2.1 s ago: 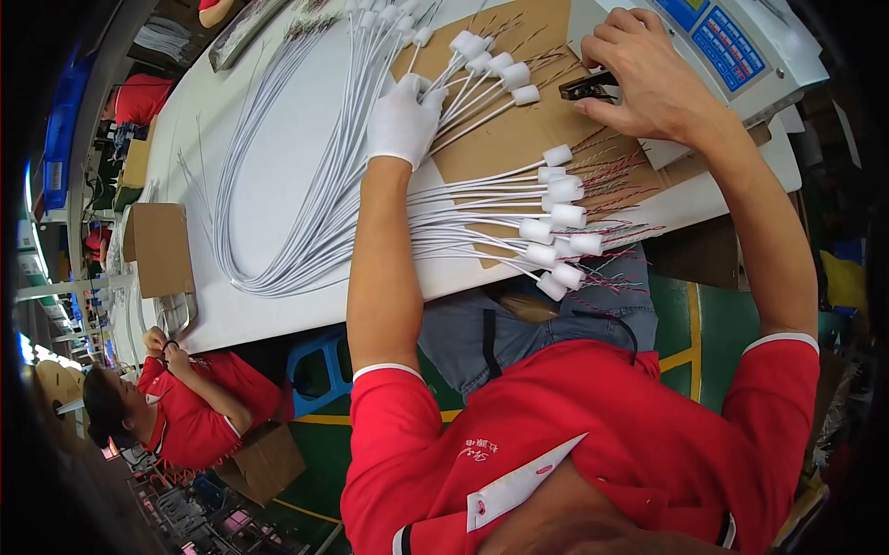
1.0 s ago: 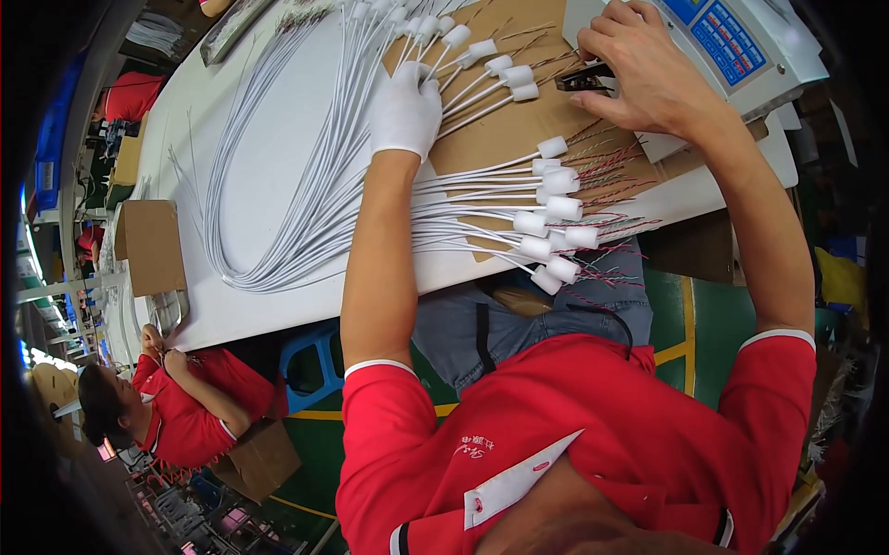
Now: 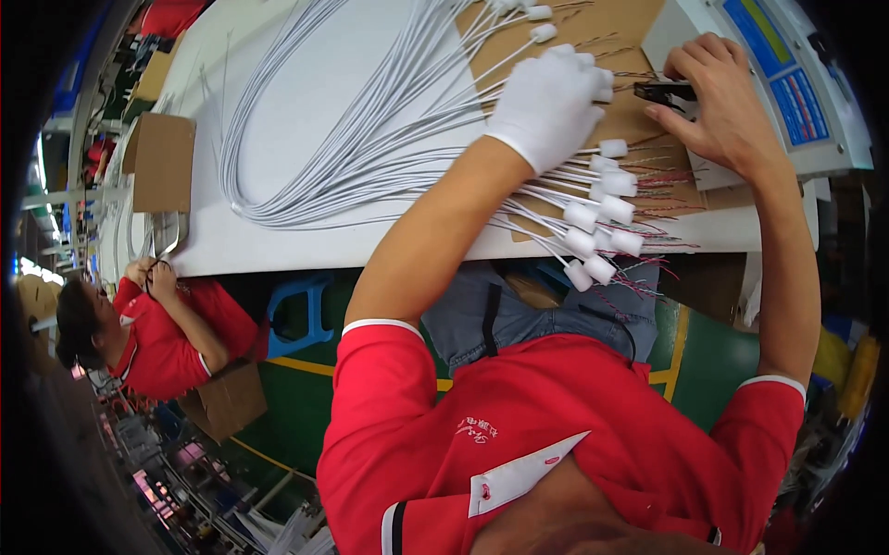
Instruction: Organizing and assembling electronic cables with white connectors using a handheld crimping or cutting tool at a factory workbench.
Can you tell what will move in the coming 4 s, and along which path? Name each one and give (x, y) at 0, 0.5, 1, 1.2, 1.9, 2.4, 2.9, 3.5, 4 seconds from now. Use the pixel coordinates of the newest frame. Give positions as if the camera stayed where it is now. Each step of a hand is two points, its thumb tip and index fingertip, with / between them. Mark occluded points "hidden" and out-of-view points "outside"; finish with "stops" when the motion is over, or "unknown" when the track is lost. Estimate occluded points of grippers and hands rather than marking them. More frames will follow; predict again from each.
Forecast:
white cable with cylindrical connector: (601, 90) (601, 90) (601, 90) (601, 90) (601, 90) (598, 97) (599, 33) (624, 82) (621, 90)
bunch of white cables: (503, 14) (503, 14) (522, 26) stops
black clamp tool: (661, 93) (657, 92) (655, 90) (655, 90) (656, 90) (659, 92) (644, 89) stops
left hand: (596, 107)/(590, 86) (535, 82)/(522, 78) (496, 35)/(484, 32) (540, 78)/(527, 75) (543, 84)/(535, 83) (576, 90)/(561, 89) (565, 56)/(566, 5) (600, 100)/(611, 50) (603, 104)/(612, 58)
right hand: (667, 105)/(682, 75) (662, 102)/(678, 72) (654, 110)/(678, 78) (655, 110)/(677, 73) (655, 109)/(677, 75) (663, 104)/(679, 72) (664, 69)/(674, 30) (680, 91)/(682, 65) (688, 76)/(694, 49)

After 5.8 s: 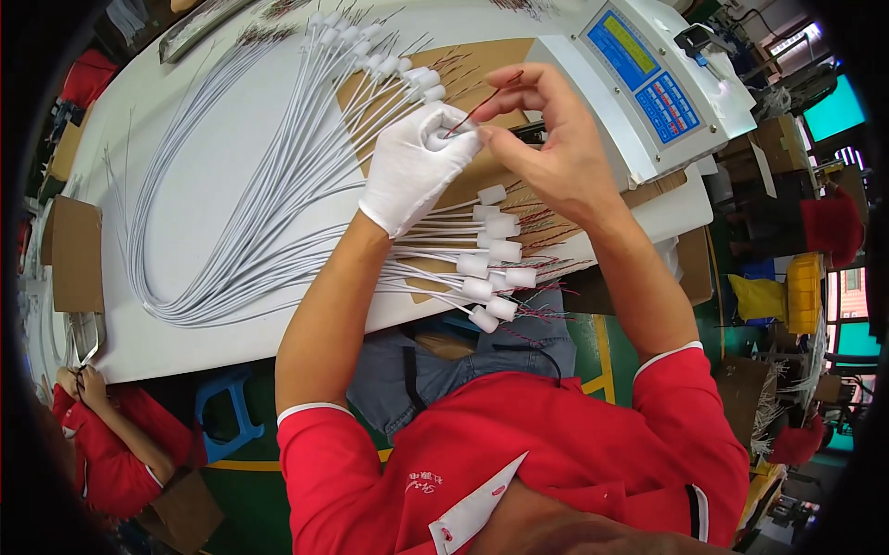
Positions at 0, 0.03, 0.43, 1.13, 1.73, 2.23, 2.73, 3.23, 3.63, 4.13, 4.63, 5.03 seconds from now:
white cable with cylindrical connector: (442, 136) (441, 138) (444, 145) (450, 155) (454, 151) (457, 151) (453, 151) (448, 144) (459, 143) (462, 154) (463, 140) (466, 154)
left hand: (480, 135)/(468, 133) (480, 136)/(467, 134) (479, 149)/(468, 150) (484, 145)/(480, 142) (476, 144)/(472, 150) (476, 144)/(470, 149) (465, 140)/(465, 136) (459, 139)/(461, 129) (471, 137)/(469, 127) (463, 116)/(456, 130) (471, 126)/(463, 124) (480, 150)/(482, 142)
right hand: (498, 128)/(504, 90) (490, 126)/(496, 86) (468, 142)/(468, 97) (557, 108)/(557, 80) (557, 131)/(548, 114) (554, 134)/(547, 120) (552, 136)/(545, 119) (552, 111)/(544, 93) (551, 116)/(538, 98) (549, 135)/(551, 99) (550, 126)/(542, 122) (546, 125)/(541, 122)

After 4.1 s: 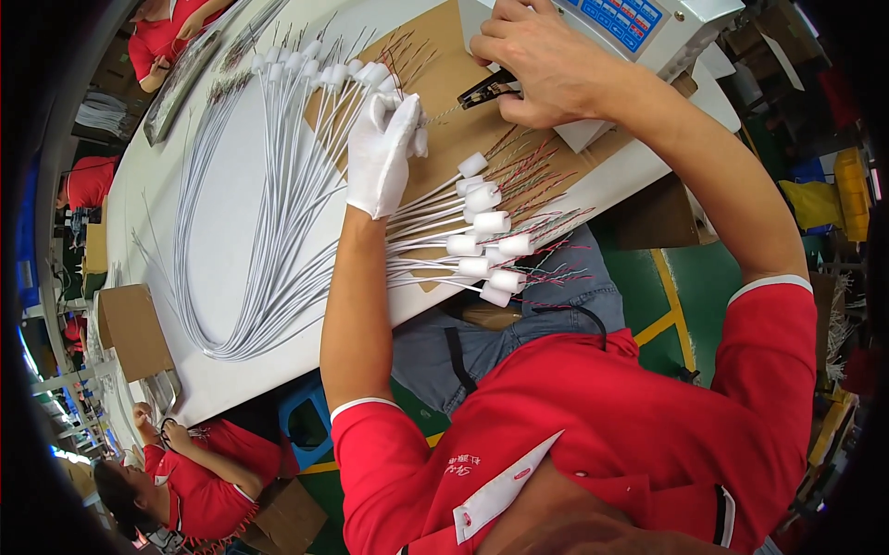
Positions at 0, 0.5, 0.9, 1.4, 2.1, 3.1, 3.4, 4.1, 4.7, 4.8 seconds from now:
left hand: (414, 98)/(414, 114) (425, 105)/(417, 105) (443, 125)/(441, 116) (447, 124)/(444, 115) (453, 118)/(449, 116) (450, 132)/(433, 110) (446, 125)/(429, 101) (447, 127)/(428, 98) stops
right hand: (507, 85)/(492, 47) (510, 73)/(503, 72) (506, 73)/(500, 72) (513, 71)/(498, 66) (510, 74)/(500, 69) (504, 88)/(485, 57) (505, 84)/(485, 54) stops

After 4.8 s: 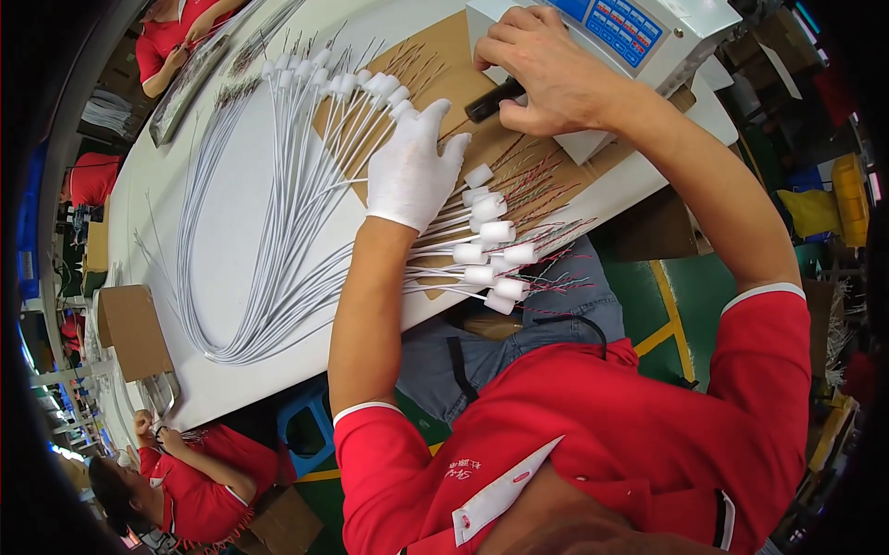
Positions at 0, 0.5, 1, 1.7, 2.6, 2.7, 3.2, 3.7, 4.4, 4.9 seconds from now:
white cable with cylindrical connector: (438, 146) (420, 160) (453, 176) (473, 187) stops
white cable with cylindrical connector: hidden (399, 112) (399, 112) (393, 124) (395, 127) (395, 127) (395, 127) (395, 127) (395, 127) (417, 141)
bunch of white cables: (365, 104) (365, 104) (365, 104) (365, 104) (362, 105) (358, 104) (366, 106) (340, 87) (355, 106) (359, 105)
left hand: (462, 139)/(442, 107) (436, 164)/(422, 145) (460, 188)/(454, 173) (394, 148)/(380, 147) (349, 147)/(340, 138) (345, 141)/(334, 132) (352, 145)/(343, 143) (343, 133)/(333, 131) (354, 133)/(338, 125) (412, 147)/(402, 150)
right hand: (509, 103)/(492, 63) (517, 92)/(507, 64) (520, 93)/(509, 82) (528, 100)/(505, 71) (522, 107)/(499, 74) (522, 107)/(499, 74) (520, 108)/(500, 76) (517, 109)/(500, 75) (499, 113)/(490, 76) (516, 111)/(506, 79)

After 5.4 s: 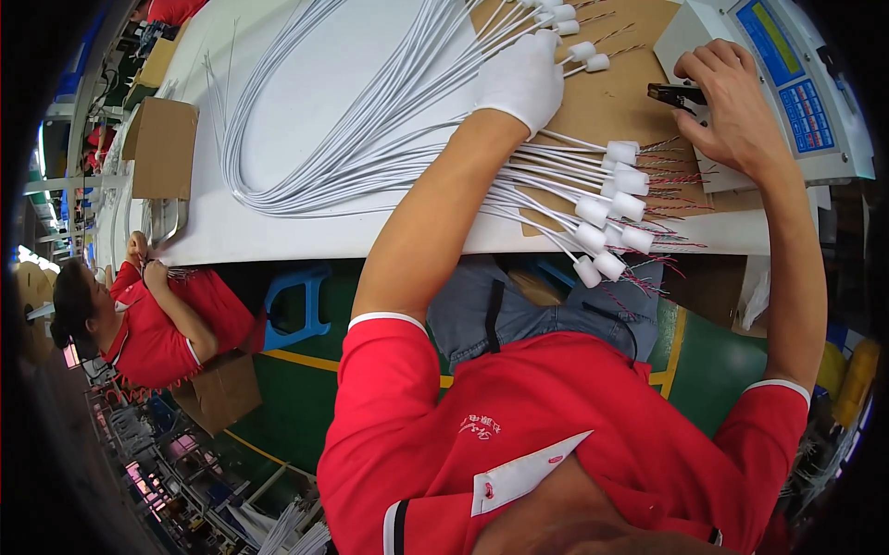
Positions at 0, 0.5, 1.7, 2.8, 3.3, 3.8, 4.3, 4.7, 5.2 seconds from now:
white cable with cylindrical connector: (597, 62) (588, 52) (607, 65) (668, 76) (651, 81) (666, 75) (682, 103) (653, 87) (613, 69)
left hand: (555, 65)/(551, 56) (565, 63)/(561, 62) (564, 87)/(561, 73) (625, 105)/(625, 57) unknown
right hand: (695, 109)/(693, 76) (697, 109)/(694, 74) (692, 107)/(692, 72) (663, 85)/(657, 73) (697, 79)/(699, 58) (696, 81)/(701, 55) (687, 77)/(698, 54) (668, 120)/(671, 79) (683, 112)/(692, 76)

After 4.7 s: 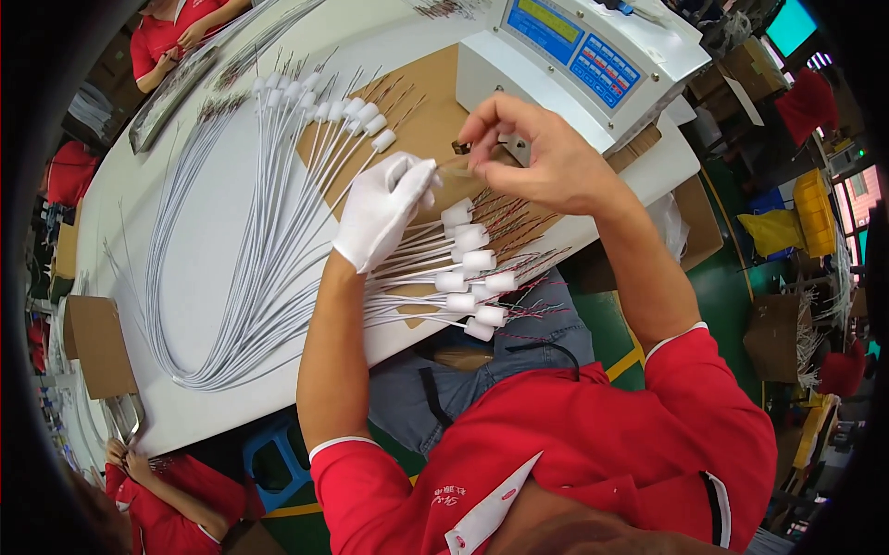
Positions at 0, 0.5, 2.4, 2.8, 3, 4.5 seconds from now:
white cable with cylindrical connector: (414, 180) (398, 171) (395, 179) (399, 178) (398, 177) (420, 138)
black clamp tool: (463, 146) (463, 146) (474, 139) (473, 139) (472, 139) (475, 131)
left hand: (426, 167)/(435, 181) (433, 165)/(428, 170) (425, 167)/(429, 168) (424, 164)/(428, 169) (424, 163)/(427, 169) (437, 135)/(432, 137)
right hand: (481, 168)/(469, 129) (492, 150)/(486, 114) (512, 132)/(496, 113) (509, 129)/(495, 114) (508, 130)/(494, 115) (524, 95)/(489, 67)

